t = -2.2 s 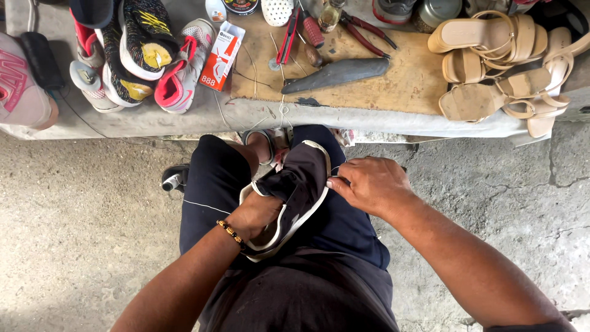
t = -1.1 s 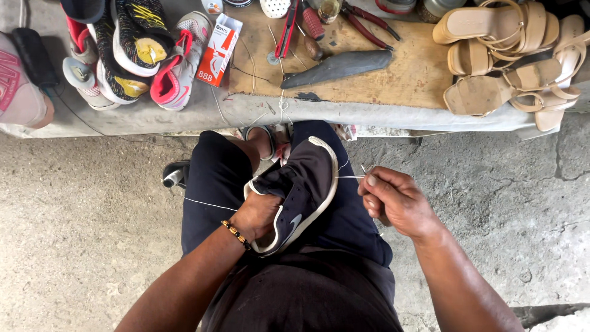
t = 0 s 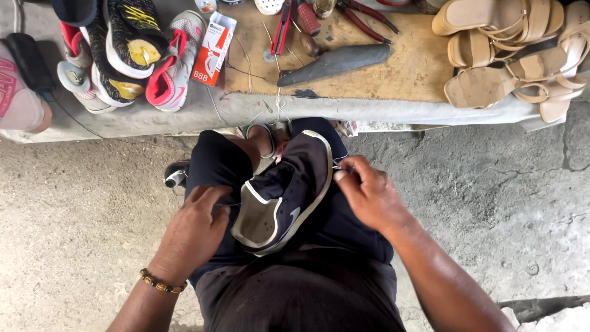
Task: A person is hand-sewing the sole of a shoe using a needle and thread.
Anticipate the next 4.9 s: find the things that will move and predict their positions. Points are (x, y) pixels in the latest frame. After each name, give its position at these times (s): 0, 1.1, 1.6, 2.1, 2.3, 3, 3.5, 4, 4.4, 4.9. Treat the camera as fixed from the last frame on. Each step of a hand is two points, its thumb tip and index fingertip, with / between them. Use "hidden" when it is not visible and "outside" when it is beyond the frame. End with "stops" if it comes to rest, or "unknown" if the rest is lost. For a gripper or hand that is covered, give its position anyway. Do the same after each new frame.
wooden-handled sewing awl: (347, 172) (356, 176) (415, 195) (349, 164) (378, 197) (342, 173) stops
white sewing thread: (337, 164) (340, 167) (365, 156) (337, 163) (355, 169) (335, 166) stops
left hand: (226, 209)/(229, 193) (243, 219)/(235, 230) (265, 217)/(272, 213) (266, 221)/(269, 216) (266, 222)/(268, 217) (252, 206)/(235, 220) (219, 204)/(189, 228) (195, 201)/(168, 229) (204, 202)/(196, 194) (242, 211)/(219, 227)
right hand: (338, 176)/(341, 172) (356, 177)/(348, 171) (425, 170)/(410, 157) (339, 170)/(342, 169) (386, 168)/(388, 192) (318, 176)/(342, 176) (319, 175)/(340, 174) (320, 176)/(340, 172) (321, 179)/(336, 171) (321, 178)/(347, 182)

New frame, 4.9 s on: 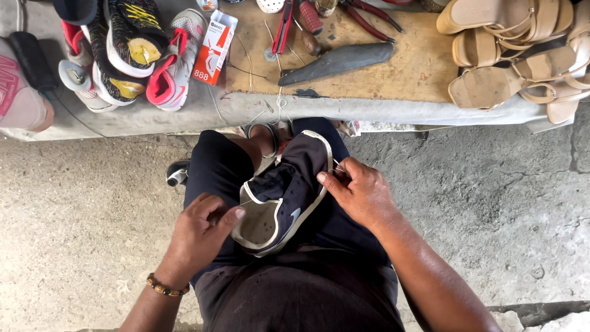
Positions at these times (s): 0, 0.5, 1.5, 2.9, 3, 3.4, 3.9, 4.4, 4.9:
wooden-handled sewing awl: (344, 173) (378, 179) (380, 182) (354, 184) (354, 185) (352, 180) (350, 176) (342, 172) (336, 173)
left hand: (240, 211)/(218, 226) (285, 202)/(288, 198) (282, 201)/(287, 188) (282, 200)/(286, 189) (282, 200)/(286, 189) (285, 200)/(288, 189) (283, 202)/(287, 190) (292, 200)/(293, 190) (293, 200)/(295, 189)
right hand: (321, 178)/(347, 182) (363, 156)/(366, 153) (374, 176)/(364, 193) (358, 189)/(340, 171) (358, 188)/(339, 171) (361, 187)/(339, 172) (358, 178)/(332, 170) (352, 172)/(325, 168) (343, 175)/(322, 172)

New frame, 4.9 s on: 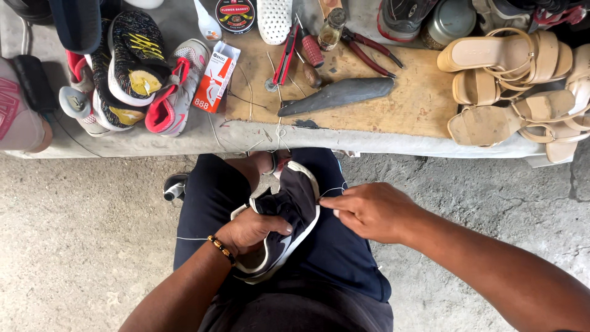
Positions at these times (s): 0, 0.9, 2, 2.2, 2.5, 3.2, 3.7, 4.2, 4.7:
wooden-handled sewing awl: (334, 207) (348, 204) (349, 207) (369, 204) (343, 214) (348, 205) (348, 204) (355, 208) (358, 214)
white sewing thread: (334, 189) (331, 207) (338, 189) (338, 196) (336, 191) (338, 194) (336, 194) (337, 199) (340, 203)
left hand: (290, 228)/(292, 216) (212, 283)/(224, 275) (286, 224)/(292, 222) (286, 223)/(293, 221) (288, 225)/(294, 221) (255, 248)/(264, 238) (192, 237)/(208, 221) (229, 241)/(235, 226) (235, 268)/(215, 284)
right hand: (341, 210)/(320, 203) (352, 211)/(339, 195) (328, 210)/(350, 209) (324, 207)/(362, 212) (325, 217)/(337, 222) (316, 210)/(338, 208) (327, 210)/(336, 200) (348, 212)/(340, 201) (351, 218)/(344, 211)

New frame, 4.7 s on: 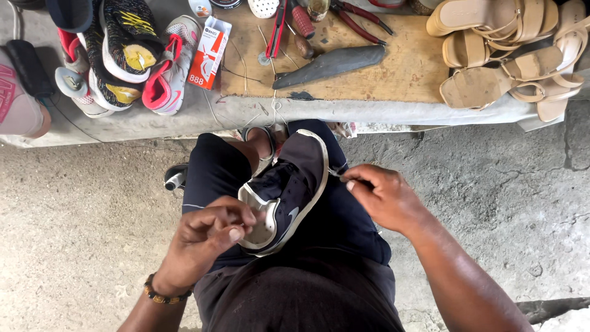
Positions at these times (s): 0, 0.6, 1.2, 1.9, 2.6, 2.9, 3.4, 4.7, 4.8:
wooden-handled sewing awl: (356, 183) (421, 185) (372, 203) (339, 175) (336, 174) (342, 174) (373, 181) (352, 192) (353, 192)
left hand: (238, 229)/(220, 245) (263, 221)/(271, 218) (267, 222)/(272, 213) (249, 212)/(226, 230) (230, 215)/(202, 237) (235, 213)/(219, 232) (299, 190)/(303, 184) (291, 198)/(292, 187) (291, 199)/(292, 188)
right hand: (349, 186)/(343, 181) (440, 165)/(456, 110) (373, 173)/(374, 188) (316, 179)/(337, 178) (317, 179)/(337, 175) (321, 178)/(334, 179) (372, 170)/(362, 165) (354, 198)/(339, 178) (356, 198)/(339, 178)

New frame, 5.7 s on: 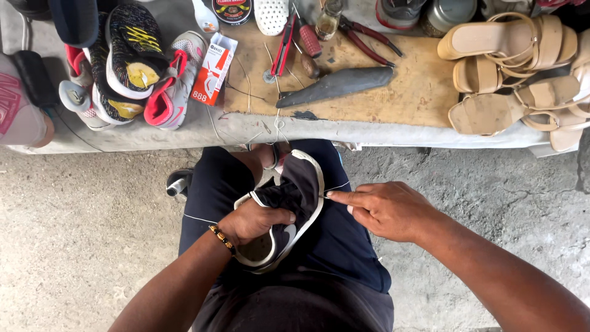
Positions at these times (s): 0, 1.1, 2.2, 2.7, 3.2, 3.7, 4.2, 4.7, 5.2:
wooden-handled sewing awl: (347, 203) (355, 199) hidden (368, 199) (359, 210) (347, 195) (343, 195) (352, 197) (356, 203)
white sewing thread: (336, 187) (342, 185) (201, 221) (341, 191) (343, 186) (340, 181) (336, 187) (339, 188) (338, 194)
left hand: (297, 216)/(297, 209) (218, 237)/(219, 234) (291, 213)/(287, 221) (289, 216)/(286, 221) (290, 216)/(287, 219) (282, 224)/(279, 225) (203, 229)/(208, 230) (231, 227)/(234, 210) (232, 236)/(231, 241)
right hand: (354, 206)/(328, 193) (356, 204)/(344, 191) (332, 197)/(338, 199) (326, 201)/(363, 207) (367, 178)/(357, 200) (317, 204)/(340, 201) (316, 203)/(343, 206) (352, 199)/(344, 191) (354, 205)/(345, 195)

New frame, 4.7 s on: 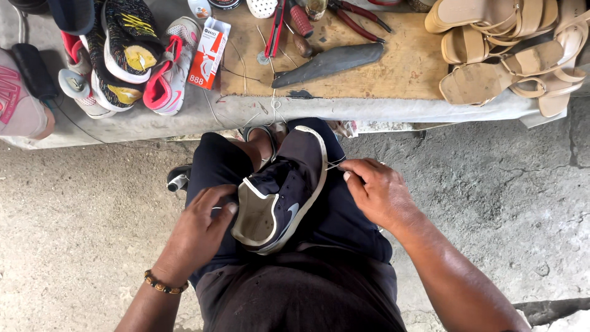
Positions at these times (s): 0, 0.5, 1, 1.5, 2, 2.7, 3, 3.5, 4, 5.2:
wooden-handled sewing awl: (348, 172) (353, 177) (374, 197) (369, 181) (369, 202) (334, 172) (334, 171) (334, 173) (333, 174) (331, 166)
white sewing thread: (336, 164) (335, 169) (345, 171) (341, 165) (338, 173) (328, 167) (329, 167) (329, 170) (328, 171) (195, 202)
left hand: (232, 207)/(235, 191) (234, 215)/(233, 221) (253, 222)/(235, 235) (264, 219)/(276, 207) (267, 219)/(269, 219) (259, 215)/(251, 217) (250, 211)/(230, 228) (236, 212)/(210, 233) (229, 215)/(202, 236) (285, 193)/(286, 183)
right hand: (349, 173)/(341, 167) (351, 179)/(343, 172) (370, 187)/(360, 187) (360, 180)/(354, 170) (368, 171)/(356, 180) (314, 178)/(334, 175) (314, 178)/(336, 177) (314, 180)/(337, 176) (314, 181)/(335, 177) (315, 174)/(318, 156)

